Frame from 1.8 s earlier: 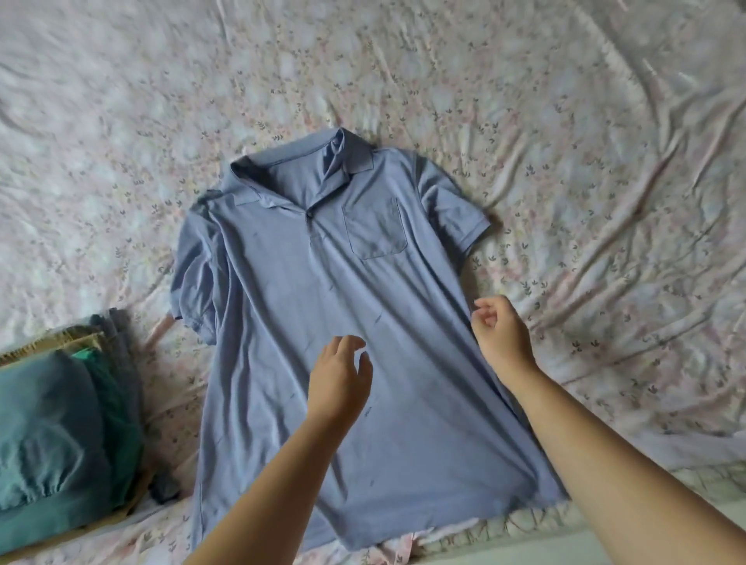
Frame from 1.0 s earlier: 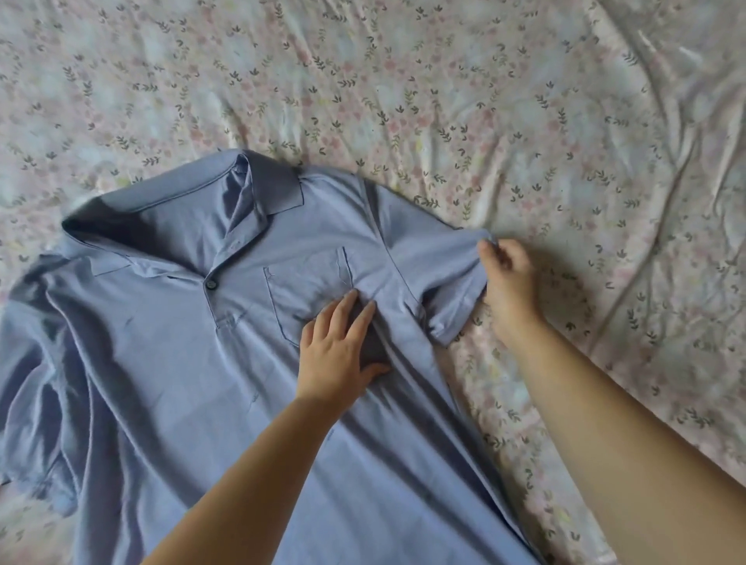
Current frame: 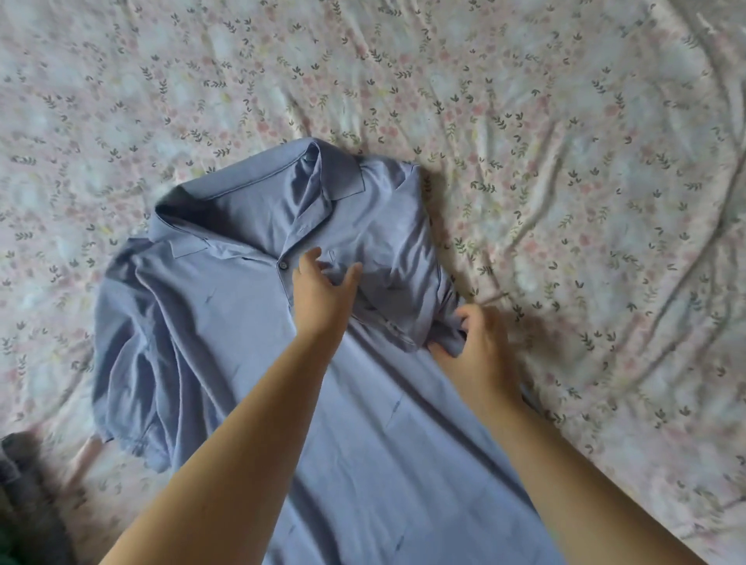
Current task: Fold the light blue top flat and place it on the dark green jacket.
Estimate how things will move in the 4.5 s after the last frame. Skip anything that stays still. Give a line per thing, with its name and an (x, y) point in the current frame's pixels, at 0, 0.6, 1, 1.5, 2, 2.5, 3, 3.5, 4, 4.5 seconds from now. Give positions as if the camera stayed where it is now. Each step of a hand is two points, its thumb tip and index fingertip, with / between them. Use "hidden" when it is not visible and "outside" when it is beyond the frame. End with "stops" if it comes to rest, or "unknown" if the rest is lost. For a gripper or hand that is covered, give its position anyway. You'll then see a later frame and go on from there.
light blue polo shirt: (338, 379) (328, 375) (322, 382) (325, 391) (323, 402) (313, 422) (273, 406) (190, 475) (318, 416) (313, 418)
left hand: (358, 263)/(324, 249) (329, 294)/(330, 268) (313, 285)/(314, 279) (267, 327)/(276, 314) (255, 356)/(270, 347) (160, 466)/(149, 455) (148, 446)/(150, 450) (36, 500)/(25, 503) (186, 466)/(157, 457) (193, 462)/(188, 450)
right hand: (430, 335)/(451, 321) (417, 342)/(435, 339) (432, 331)/(435, 311) (425, 369)/(413, 338) (400, 393)/(407, 345) (266, 431)/(266, 417) (97, 440)/(81, 419) outside (285, 380)/(272, 359) (282, 330)/(273, 335)

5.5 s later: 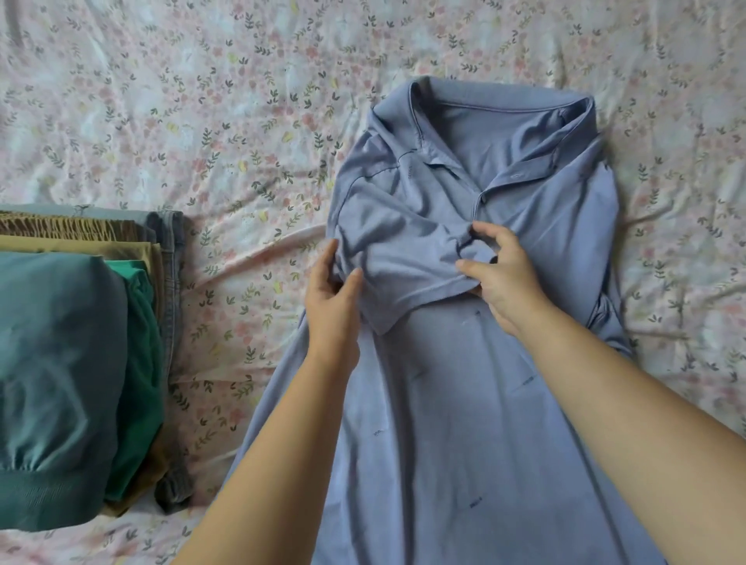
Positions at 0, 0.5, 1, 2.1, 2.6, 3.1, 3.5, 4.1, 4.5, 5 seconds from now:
light blue polo shirt: (455, 344) (452, 334) (448, 313) (455, 441) (446, 439) (442, 452) (444, 448) (452, 421) (451, 420) (464, 380)
left hand: (354, 275)/(335, 240) (314, 233)/(304, 223) (406, 109)/(412, 74) (338, 418)/(343, 394) (356, 367)/(329, 356) (342, 372)/(306, 348) (344, 259)/(332, 287) (325, 235)/(314, 235) (392, 261)/(378, 243) (374, 182)/(355, 182)
right hand: (454, 264)/(470, 223) (530, 216)/(536, 202) (570, 125)/(581, 94) (553, 433)/(561, 416) (548, 414)/(571, 397) (556, 427)/(572, 393) (577, 314)/(589, 337) (605, 287)/(607, 290) (523, 286)/(539, 256) (587, 240)/(614, 233)

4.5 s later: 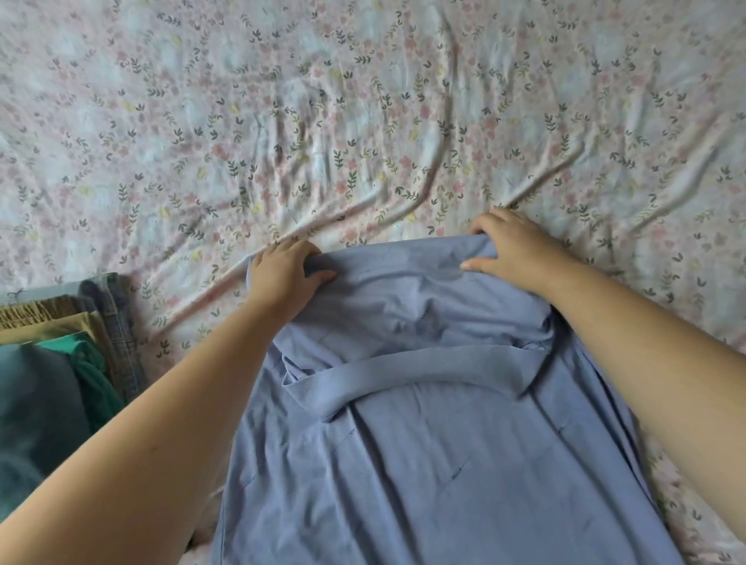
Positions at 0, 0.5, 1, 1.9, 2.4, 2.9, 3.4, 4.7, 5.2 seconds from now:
light blue polo shirt: (425, 402) (420, 365) (423, 367) (418, 393) (435, 401) (434, 399) (417, 398) (403, 403) (335, 420)
left hand: (331, 267)/(316, 253) (284, 201)/(266, 205) (250, 296)/(249, 284) (297, 444)/(265, 436) (264, 371)/(250, 367) (224, 343)/(234, 360) (441, 338)/(428, 325) (480, 428)/(464, 389) (264, 471)/(249, 433)
right hand: (458, 261)/(468, 228) (500, 205)/(523, 192) (560, 257)/(548, 246) (477, 460)/(481, 432) (362, 382)/(361, 361) (341, 339)/(357, 335) (547, 338)/(565, 321) (556, 424)/(569, 377) (341, 439)/(338, 361)

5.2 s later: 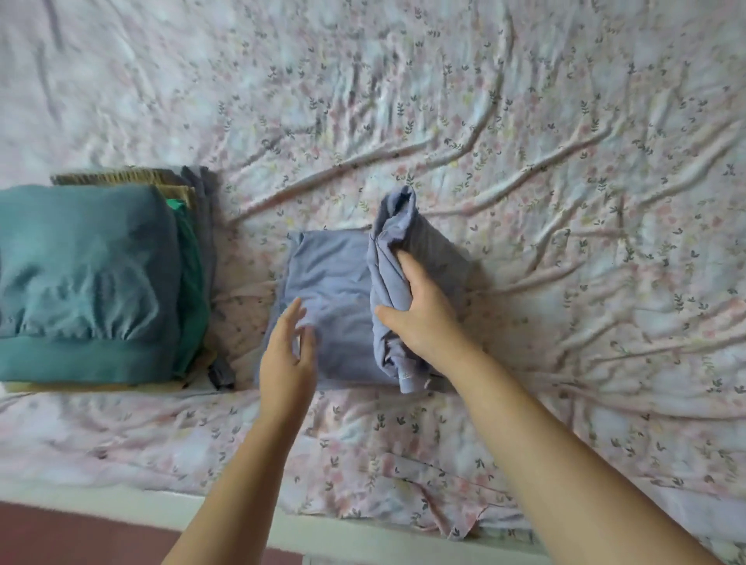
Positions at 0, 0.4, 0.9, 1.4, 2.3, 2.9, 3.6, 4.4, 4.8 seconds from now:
light blue polo shirt: (367, 303) (351, 310) (359, 306) (363, 308) (360, 307) (352, 355) outside (14, 267) (31, 275)
left hand: (309, 323)/(300, 296) (279, 315)/(269, 302) (285, 312)/(272, 301) (352, 295)/(352, 266) (321, 314)/(307, 271) (295, 352)/(280, 296) outside outside (6, 262)/outside
right hand: (377, 301)/(384, 242) (298, 329)/(290, 297) (378, 318)/(389, 281) (381, 308)/(396, 268) (385, 327)/(406, 282) (398, 359)/(412, 302) outside (41, 247)/(71, 194) (53, 271)/(88, 214)

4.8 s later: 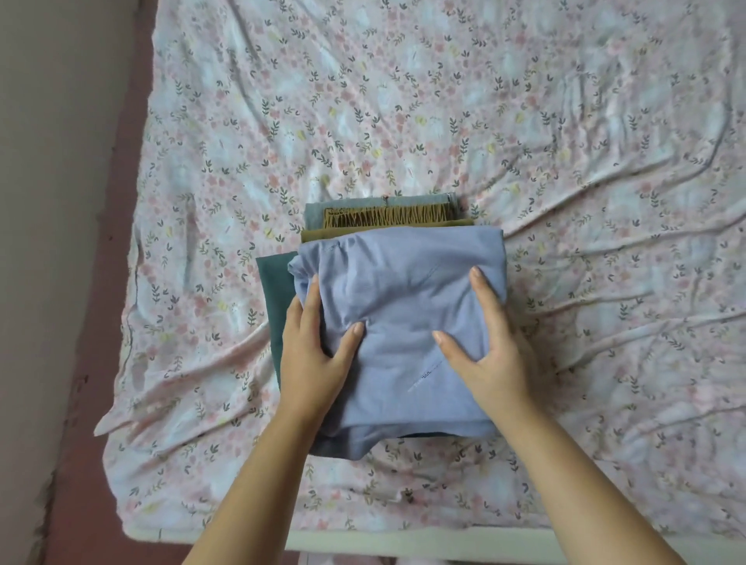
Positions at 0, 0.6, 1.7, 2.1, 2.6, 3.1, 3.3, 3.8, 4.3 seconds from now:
light blue polo shirt: (402, 332) (401, 315) (405, 301) (413, 300) (415, 300) (476, 304) (445, 300) (414, 294) (432, 287)
stack of folded clothes with dark green jacket: (387, 326) (387, 326) (404, 331) (408, 328) (407, 330) (430, 323) (425, 321) (410, 337) (427, 437)
left hand: (364, 319)/(319, 269) (352, 317)/(319, 265) (372, 320)/(333, 258) (378, 315)/(342, 257) (380, 315)/(342, 265) (453, 321)/(410, 248) (405, 307)/(303, 248) (365, 295)/(309, 252) (331, 299)/(268, 237)
right hand: (434, 328)/(472, 267) (458, 309)/(477, 266) (451, 297)/(479, 251) (471, 299)/(483, 251) (459, 295)/(489, 252) (503, 319)/(500, 338) (490, 300)/(485, 296) (463, 302)/(450, 296) (535, 308)/(524, 244)

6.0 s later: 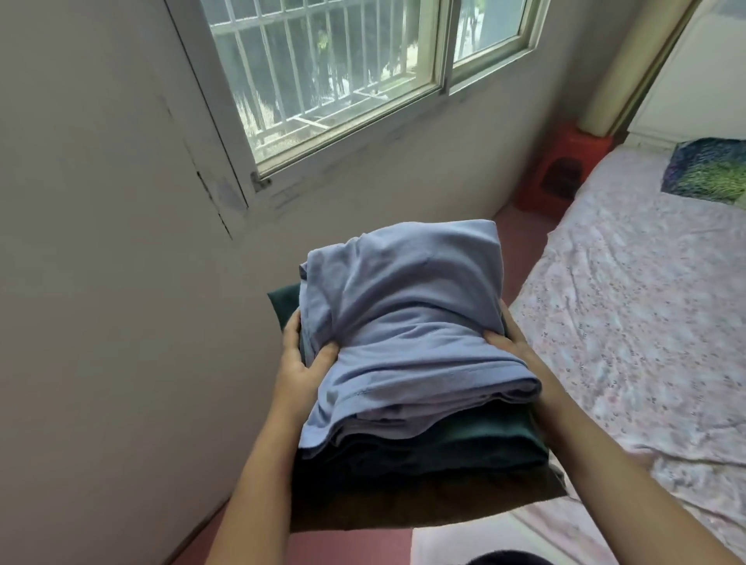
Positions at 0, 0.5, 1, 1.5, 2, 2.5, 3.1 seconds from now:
light blue polo shirt: (410, 326) (444, 199) (520, 140) (590, 103) (639, 77) (654, 71) (666, 114)
stack of folded clothes with dark green jacket: (425, 460) (429, 269) (484, 190) (552, 134) (613, 100) (635, 85) (655, 125)
left hand: (339, 339)/(306, 298) (399, 190)/(386, 177) (483, 122)/(480, 115) (560, 95)/(560, 97) (613, 71)/(606, 75) (632, 71)/(624, 77) (649, 109)/(641, 109)

